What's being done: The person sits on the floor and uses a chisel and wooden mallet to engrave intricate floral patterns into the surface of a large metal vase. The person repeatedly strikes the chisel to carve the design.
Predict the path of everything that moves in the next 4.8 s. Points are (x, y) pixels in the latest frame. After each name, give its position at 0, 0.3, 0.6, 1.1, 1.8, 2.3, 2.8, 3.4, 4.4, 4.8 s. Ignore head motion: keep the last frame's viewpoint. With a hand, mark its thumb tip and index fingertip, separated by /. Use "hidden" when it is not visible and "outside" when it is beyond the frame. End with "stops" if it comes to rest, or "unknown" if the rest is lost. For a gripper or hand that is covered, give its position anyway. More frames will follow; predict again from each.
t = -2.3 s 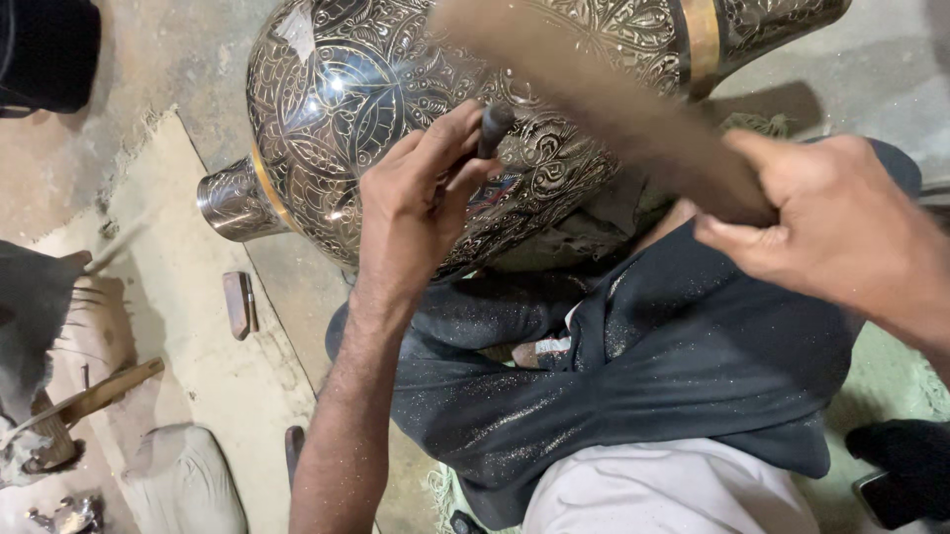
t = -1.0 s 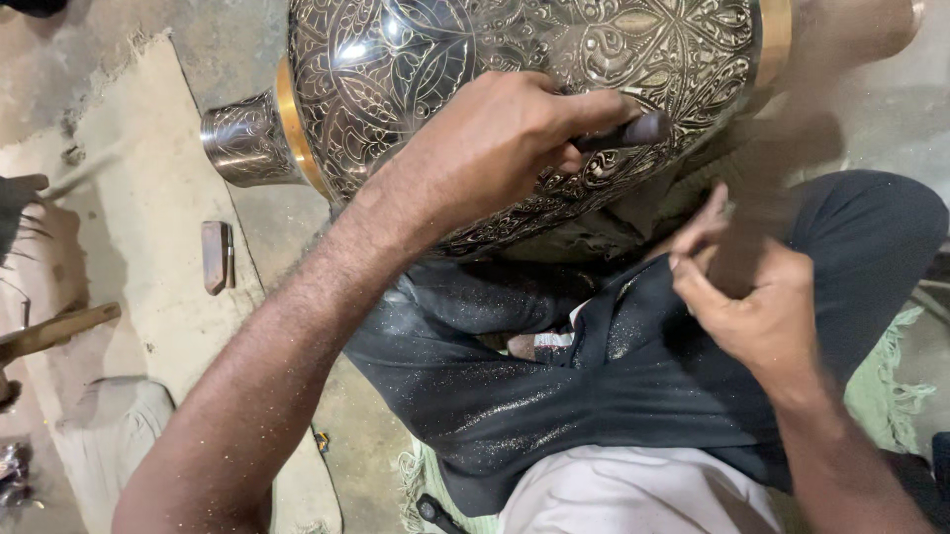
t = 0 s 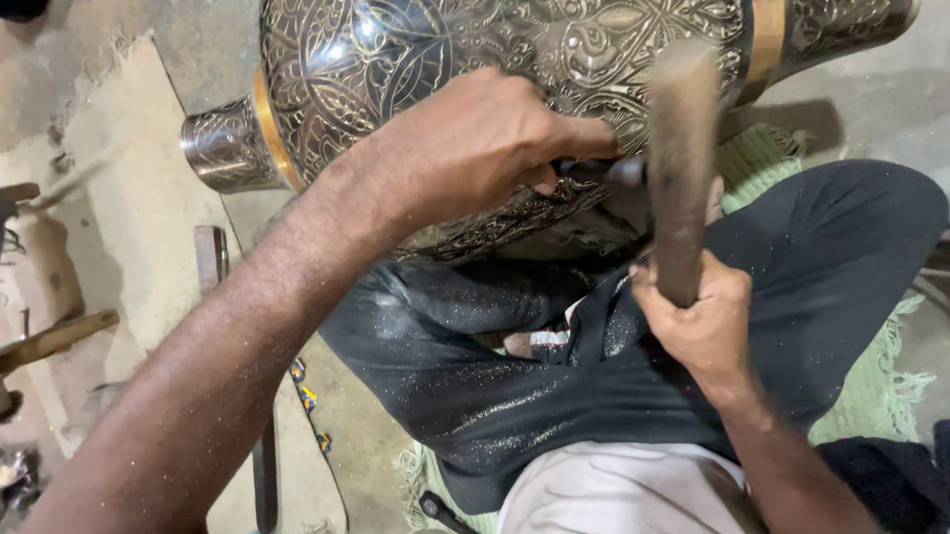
dark metal chisel: (597, 171) (587, 175) (590, 176) (587, 180) (577, 174) (578, 171) (542, 158) (458, 2) (609, 71) (606, 73)
wooden mallet stick: (681, 178) (823, 202) (712, 178) (786, 233) (740, 206) (714, 211) (750, 185) (921, 211) (791, 125) (723, 138)
left hand: (558, 169)/(613, 141) (554, 182)/(608, 146) (543, 164)/(610, 147) (538, 146)/(609, 142) (543, 179)/(594, 149) (538, 190)/(582, 146) (523, 183)/(543, 134) (463, 77)/outside (574, 100)/(628, 23) (577, 108)/(628, 33)
right hand: (633, 274)/(645, 281) (644, 259)/(670, 274) (634, 273)/(654, 281) (631, 275)/(654, 291) (643, 279)/(662, 299) (642, 292)/(662, 300) (657, 266)/(682, 279) (773, 266)/(818, 262) (735, 245)/(758, 197) (713, 230)/(722, 198)

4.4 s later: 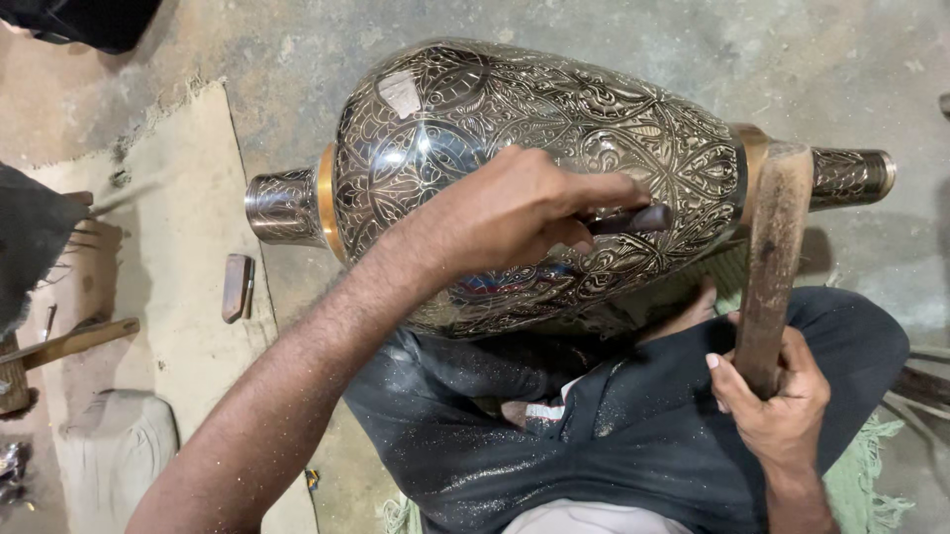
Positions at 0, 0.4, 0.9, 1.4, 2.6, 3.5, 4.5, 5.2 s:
dark metal chisel: (623, 221) (621, 223) (619, 223) (618, 219) (603, 214) (592, 207) stops
wooden mallet stick: (772, 270) (714, 268) (803, 247) (802, 244) (760, 236) (861, 215) (886, 175) (704, 193)
left hand: (593, 235)/(643, 191) (594, 243)/(642, 198) (584, 239)/(628, 195) (587, 239)/(629, 196) (579, 240)/(615, 189) (569, 237)/(597, 183) (565, 235)/(589, 184) (561, 236)/(581, 191)
right hand: (715, 361)/(739, 323) (699, 344)/(708, 319) (705, 318)/(714, 310) (720, 299)/(732, 297) (715, 310)/(724, 299) (732, 270)/(757, 265) (724, 263)/(746, 258) (720, 261)/(740, 253)

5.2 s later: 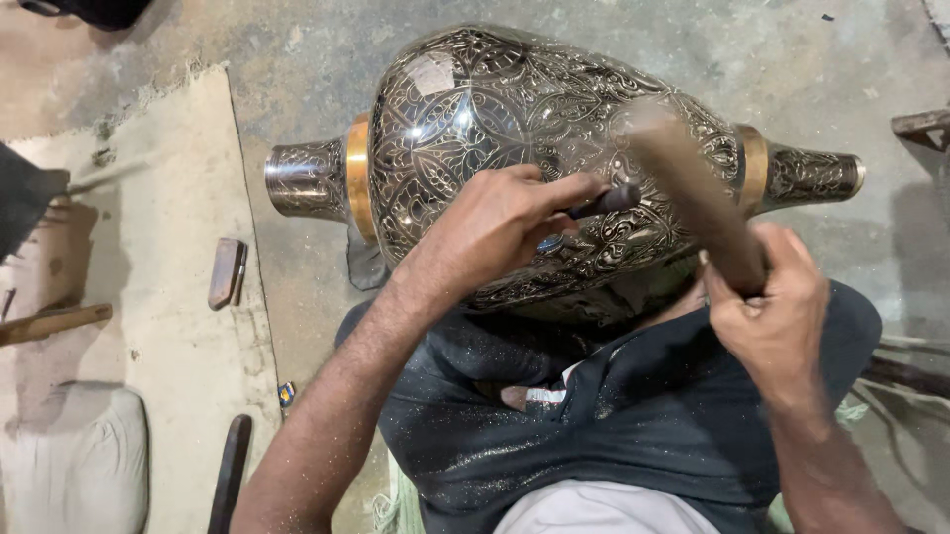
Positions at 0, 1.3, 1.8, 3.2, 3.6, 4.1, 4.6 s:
dark metal chisel: (601, 202) (580, 203) (574, 212) (538, 141) (662, 158) (673, 157) (678, 161)
wooden mallet stick: (698, 200) (715, 190) (677, 190) (866, 275) (804, 268) (837, 167) (755, 181)
left hand: (577, 228)/(598, 188) (559, 229)/(579, 181) (553, 233)/(572, 190) (542, 171)/(538, 116) (646, 190)/(676, 132) (650, 186)/(682, 127) (656, 189)/(685, 132)
right hand: (710, 261)/(728, 254) (703, 259)/(716, 234) (712, 253)/(732, 234) (778, 318)/(800, 310) (777, 347)/(770, 330) (793, 276)/(806, 246) (790, 265)/(807, 221)

